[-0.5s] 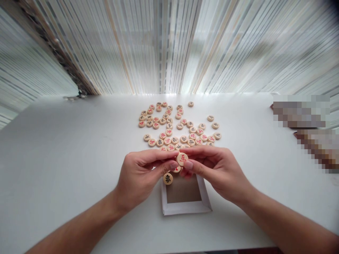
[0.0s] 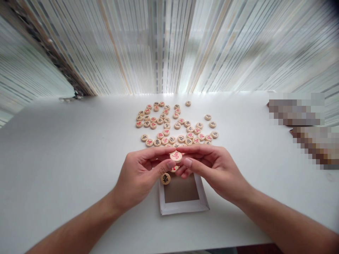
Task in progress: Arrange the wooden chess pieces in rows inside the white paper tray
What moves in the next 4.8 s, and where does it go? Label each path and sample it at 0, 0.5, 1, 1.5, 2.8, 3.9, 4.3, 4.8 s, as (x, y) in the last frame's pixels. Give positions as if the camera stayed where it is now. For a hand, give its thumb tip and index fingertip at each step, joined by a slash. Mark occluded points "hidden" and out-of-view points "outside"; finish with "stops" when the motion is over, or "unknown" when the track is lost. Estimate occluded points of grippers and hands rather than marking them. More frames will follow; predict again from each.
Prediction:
round wooden chess piece with red horse character: (176, 156) (178, 158) (179, 162) (181, 168) (183, 169) (183, 168) (183, 168) (181, 165)
left hand: (178, 164)/(180, 149) (179, 164)/(181, 156) (180, 173)/(185, 156) (179, 172)/(189, 164) (183, 174)/(191, 167) (180, 176)/(190, 162) (181, 175)/(191, 163) (177, 170)/(186, 161)
right hand: (182, 161)/(175, 150) (178, 174)/(176, 158) (179, 166)/(180, 170) (173, 177)/(183, 174) (180, 168)/(187, 177) (181, 173)/(186, 175) (180, 179)/(187, 176) (177, 188)/(180, 169)

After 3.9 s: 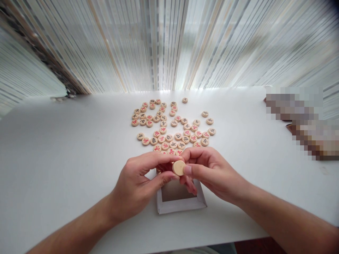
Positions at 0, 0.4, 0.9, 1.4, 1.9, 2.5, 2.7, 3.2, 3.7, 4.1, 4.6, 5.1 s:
round wooden chess piece with red horse character: (179, 168) (179, 168) (177, 164) (178, 163) (177, 164) (177, 165) (177, 166) (175, 181) (172, 177) stops
left hand: (177, 175)/(185, 161) (177, 174)/(187, 162) (173, 169)/(182, 161) (168, 168)/(178, 165) (173, 165)/(175, 160) (172, 164)/(177, 161) (168, 160)/(176, 160) (160, 153)/(166, 155) (160, 154)/(167, 156) (161, 153)/(167, 154) (155, 147)/(160, 148) (152, 145)/(157, 146)
right hand: (176, 173)/(183, 174) (175, 180)/(183, 175) (172, 189)/(175, 169) (171, 185)/(174, 162) (175, 173)/(175, 162) (179, 168)/(178, 168) (179, 168)/(180, 168) (178, 182)/(179, 187) (174, 179)/(177, 186) (172, 179)/(174, 186) (185, 155)/(187, 164) (208, 126)/(202, 126)

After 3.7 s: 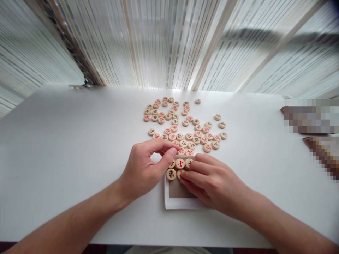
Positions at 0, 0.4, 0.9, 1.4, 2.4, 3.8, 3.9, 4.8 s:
round wooden chess piece with red horse character: (172, 137) (172, 137) (172, 137) (172, 137) (172, 137) (179, 139) (182, 147) (187, 158)
left hand: (174, 150)/(180, 152) (174, 149)/(180, 151) (168, 142)/(173, 144) (166, 140)/(171, 142) (153, 131)/(155, 129) (167, 137)/(169, 140) (173, 142)/(175, 145) (188, 161)/(191, 161)
right hand: (183, 176)/(185, 183) (182, 176)/(182, 183) (198, 154)/(198, 163) (221, 128)/(214, 128) (208, 139)/(204, 141) (178, 142)/(181, 143) (180, 150)/(183, 148) (186, 166)/(184, 155)

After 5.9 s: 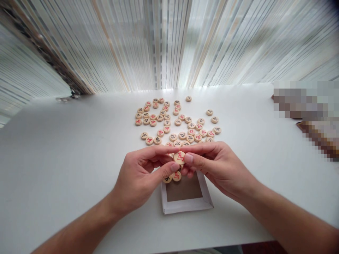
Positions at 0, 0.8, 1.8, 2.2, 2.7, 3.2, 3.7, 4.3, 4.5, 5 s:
round wooden chess piece with red horse character: (180, 158) (185, 164) (185, 168) (185, 169) (180, 163) (180, 160) stops
left hand: (181, 166)/(185, 150) (182, 172)/(187, 162) (181, 175)/(187, 161) (182, 180)/(193, 165) (182, 173)/(185, 160) (178, 168)/(180, 155) (177, 166)/(181, 156) (181, 166)/(185, 152) (185, 168)/(185, 155) (181, 173)/(185, 153)
right hand: (181, 158)/(173, 147) (178, 185)/(180, 164) (183, 196)/(183, 168) (181, 189)/(186, 173) (181, 168)/(172, 164) (182, 168)/(177, 154) (182, 164)/(176, 147) (185, 167)/(179, 151) (184, 176)/(181, 157) (186, 165)/(182, 168)

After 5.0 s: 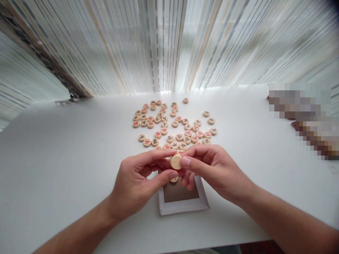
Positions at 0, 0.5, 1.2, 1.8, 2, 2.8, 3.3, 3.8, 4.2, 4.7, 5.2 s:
round wooden chess piece with red horse character: (176, 162) (178, 166) (179, 166) (181, 168) (181, 169) (178, 166) (178, 168) (175, 178) stops
left hand: (177, 175)/(179, 155) (177, 175)/(181, 159) (178, 176)/(184, 159) (177, 177)/(188, 163) (177, 178)/(187, 163) (172, 171)/(176, 168) (172, 171)/(180, 173) (157, 155)/(168, 156) (158, 156)/(169, 157) (158, 156)/(168, 158) (157, 154)/(167, 154)
right hand: (179, 167)/(177, 170) (172, 185)/(177, 166) (178, 165)/(179, 171) (171, 182)/(184, 174) (173, 183)/(185, 177) (171, 184)/(170, 165) (173, 182)/(175, 171) (182, 181)/(179, 181) (178, 179)/(184, 187) (179, 178)/(182, 185) (181, 172)/(183, 175)

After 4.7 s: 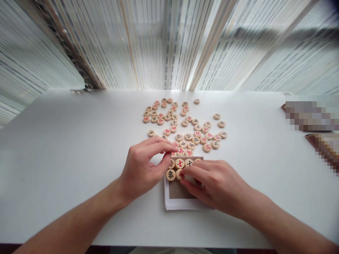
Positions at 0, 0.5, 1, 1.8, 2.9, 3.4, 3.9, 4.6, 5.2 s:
round wooden chess piece with black character: (217, 116) (217, 116) (217, 116) (217, 116) (216, 115) (217, 113) (177, 143) (183, 156) (184, 160)
left hand: (169, 152)/(179, 154) (168, 150)/(178, 151) (162, 141)/(168, 140) (160, 138)/(163, 136) (161, 138)/(163, 136) (162, 140)/(165, 138) (175, 147)/(176, 143) (183, 157)/(186, 153) (185, 159)/(191, 155)
right hand: (186, 176)/(188, 183) (190, 170)/(192, 173) (204, 141)/(207, 151) (221, 122)/(219, 130) (213, 118)/(217, 113) (209, 115)/(214, 114) (177, 145)/(177, 141) (182, 166)/(182, 155) (181, 166)/(186, 160)

